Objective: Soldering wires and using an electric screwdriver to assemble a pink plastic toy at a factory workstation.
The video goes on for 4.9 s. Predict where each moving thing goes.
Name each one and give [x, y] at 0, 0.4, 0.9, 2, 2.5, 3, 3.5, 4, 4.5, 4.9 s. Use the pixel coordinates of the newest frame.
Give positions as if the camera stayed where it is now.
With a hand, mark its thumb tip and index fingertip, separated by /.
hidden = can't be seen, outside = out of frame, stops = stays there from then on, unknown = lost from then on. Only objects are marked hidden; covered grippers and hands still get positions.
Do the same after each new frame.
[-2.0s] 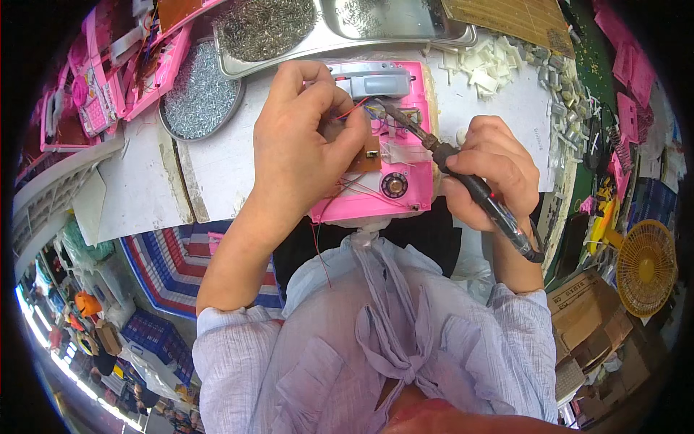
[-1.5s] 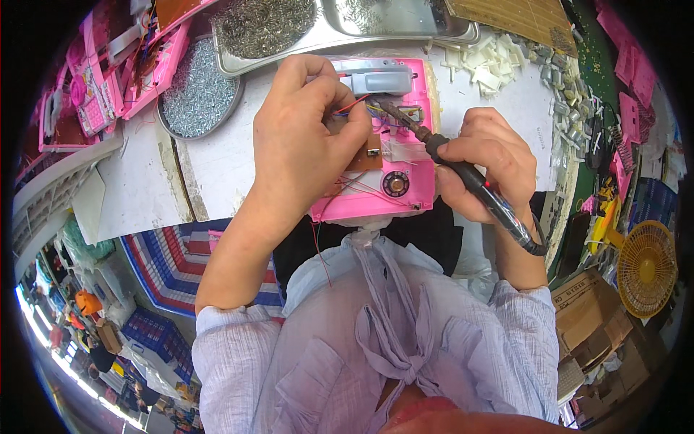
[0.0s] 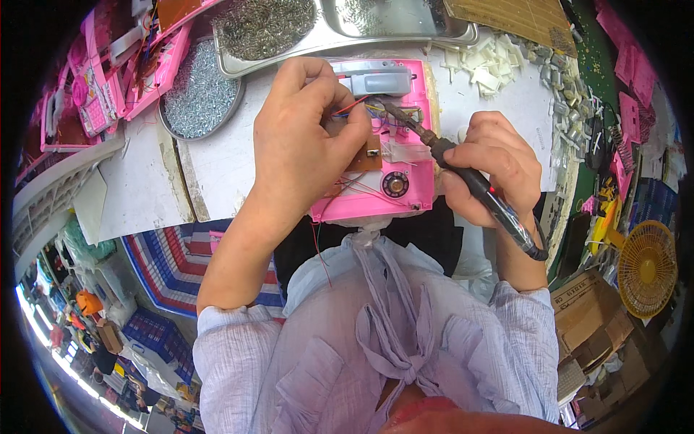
black soldering iron: [464, 171] [468, 171] [516, 191] [461, 179] [457, 174] [459, 177] [465, 179] [472, 179] [507, 181] [479, 146]
left hand: [356, 110]/[342, 105] [355, 109]/[343, 104] [364, 128]/[356, 112] [352, 108]/[346, 102] [353, 106]/[347, 102] [356, 106]/[346, 102] [355, 105]/[345, 103] [357, 105]/[345, 102] [383, 148]/[381, 129] [391, 150]/[381, 143]
right hand: [443, 167]/[451, 151] [447, 168]/[458, 149] [504, 203]/[525, 185] [440, 171]/[452, 158] [434, 167]/[445, 152] [436, 166]/[444, 155] [444, 171]/[454, 159] [449, 170]/[462, 160] [490, 177]/[509, 164] [445, 161]/[466, 116]

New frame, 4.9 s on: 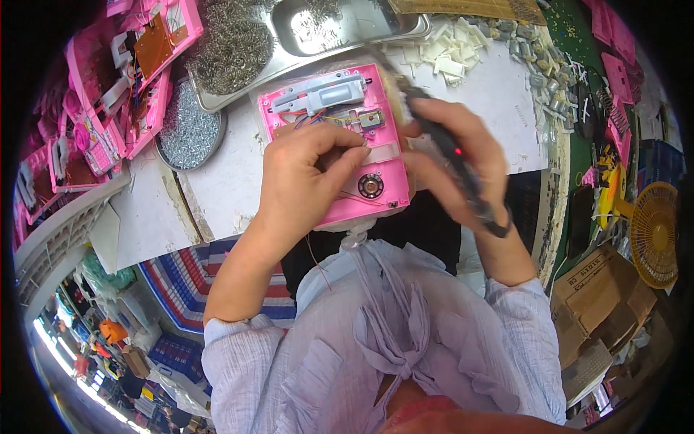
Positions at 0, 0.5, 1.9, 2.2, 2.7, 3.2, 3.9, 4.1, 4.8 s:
black soldering iron: [439, 136] [400, 137] [449, 210] [466, 207] [471, 211] [457, 210] [465, 209] [502, 205] [641, 193]
left hand: [362, 155]/[352, 150] [358, 149]/[354, 144] [362, 174]/[361, 165] [361, 173]/[361, 166] [352, 179]/[358, 167] [359, 184]/[362, 172] [359, 186]/[360, 175] [358, 185]/[360, 174] [336, 183]/[348, 170]
right hand: [412, 156]/[416, 108] [393, 145]/[390, 106] [444, 213]/[442, 197] [462, 217]/[463, 196] [459, 215]/[458, 200] [448, 214]/[443, 201] [452, 211]/[448, 190] [502, 211]/[503, 184] [636, 161]/[635, 164]

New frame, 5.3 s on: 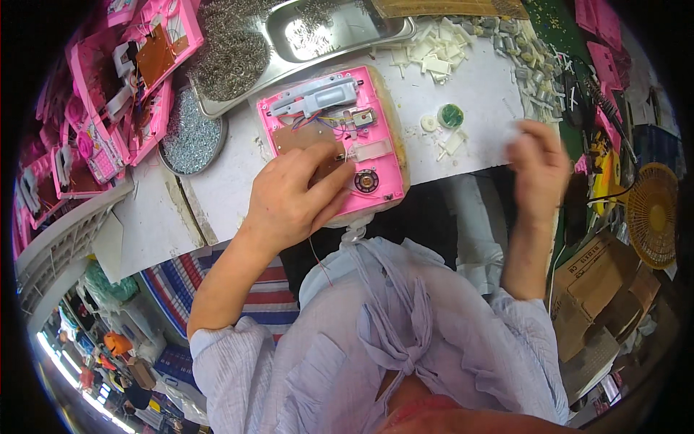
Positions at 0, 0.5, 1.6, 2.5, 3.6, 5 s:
left hand: [333, 190]/[350, 167] [344, 162]/[349, 131] [345, 122]/[353, 110] [342, 119]/[352, 89] [313, 195]/[270, 151] [203, 143]/[199, 144]
right hand: [520, 137]/[516, 123] [373, 116]/[393, 111] [569, 20]/[574, 21] unknown

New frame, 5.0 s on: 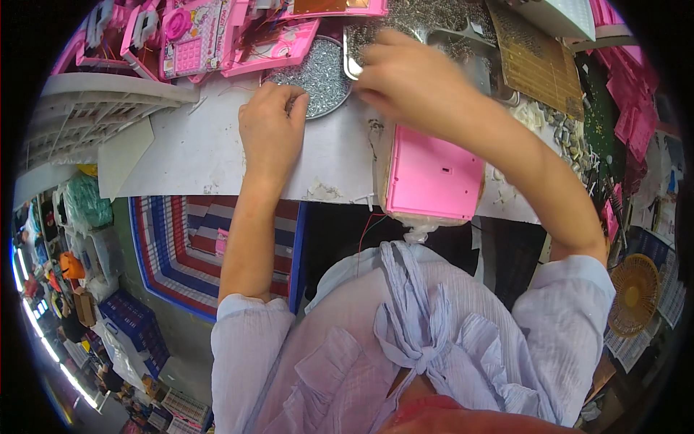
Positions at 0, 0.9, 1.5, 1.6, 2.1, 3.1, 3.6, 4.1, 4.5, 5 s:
gray electric screwdriver: hidden hidden hidden hidden hidden hidden hidden hidden [599, 112] [602, 231]
left hand: [306, 100]/[300, 99] [405, 114]/[389, 115] [323, 91]/[307, 88] [311, 94]/[299, 90] [299, 85]/[282, 94] [460, 199]/[461, 192] [336, 110]/[325, 101] [313, 96]/[307, 89] [312, 74]/[307, 69] [438, 202]/[434, 199]
right hand: [371, 99]/[374, 92] [476, 105]/[474, 99] [483, 124]/[484, 116] [483, 144]/[482, 135] [466, 160]/[471, 155] [491, 165]/[496, 156] [555, 89]/[562, 71] unknown

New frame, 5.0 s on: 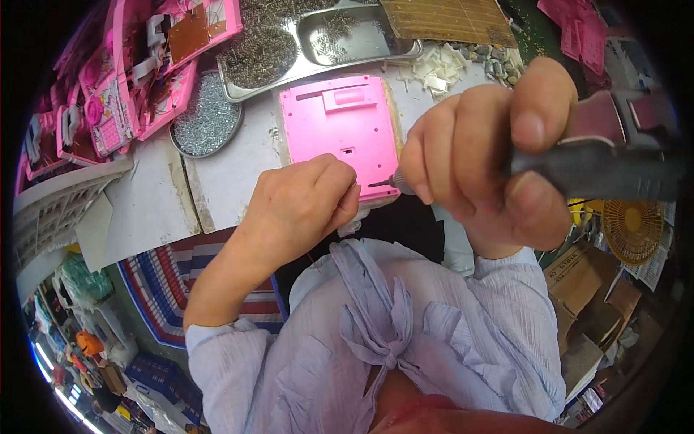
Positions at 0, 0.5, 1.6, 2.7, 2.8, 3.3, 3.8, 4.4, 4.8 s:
gray electric screwdriver: [564, 161] [516, 139] [569, 170] [509, 237] [504, 234] [493, 184] [498, 81] [493, 43] [484, 5]
left hand: [349, 189]/[340, 187] [354, 196]/[338, 188] [385, 210]/[380, 202] [346, 177]/[341, 173] [348, 176]/[344, 172] stops
right hand: [526, 224]/[523, 118] [450, 195]/[446, 104] [527, 207]/[529, 137] [401, 223]/[428, 199] [400, 226]/[428, 206] [388, 192]/[420, 175] [408, 106]/[416, 79] [430, 58]/[425, 29] [400, 25]/[397, 5]

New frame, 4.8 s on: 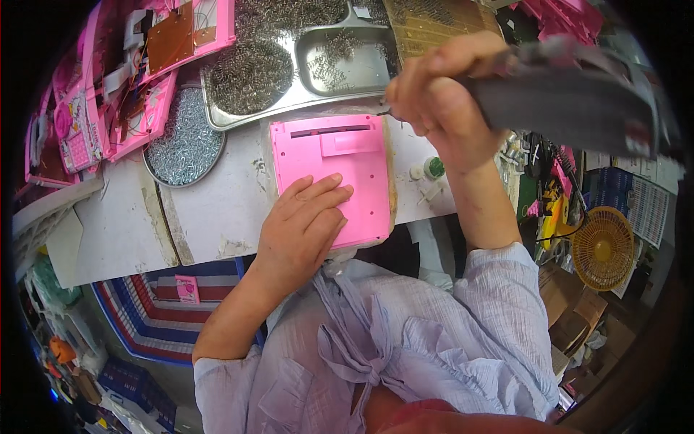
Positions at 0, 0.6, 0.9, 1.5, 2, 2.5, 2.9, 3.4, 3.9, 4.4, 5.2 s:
gray electric screwdriver: [537, 98] [504, 71] [531, 97] [520, 86] [519, 84] [496, 87] [438, 31] [412, 240] [405, 243] [358, 15] [378, 103]
left hand: [340, 222]/[336, 217] [341, 225]/[338, 222] [351, 178]/[351, 169] [345, 175]/[340, 170] [358, 160]/[358, 148] [337, 215]/[334, 213] [342, 214]/[337, 208] [299, 215]/[295, 216] [301, 215]/[292, 219] [284, 221]/[276, 223] [330, 240]/[313, 238]
right hand: [440, 95]/[438, 63] [386, 86]/[395, 61] [435, 101]/[428, 63] [407, 86]/[414, 57] [402, 81]/[415, 53] [368, 88]/[395, 79] [309, 75]/[313, 53] [451, 330]/[369, 208] [442, 297]/[341, 193] [274, 62]/[264, 47] [245, 145]/[273, 129]

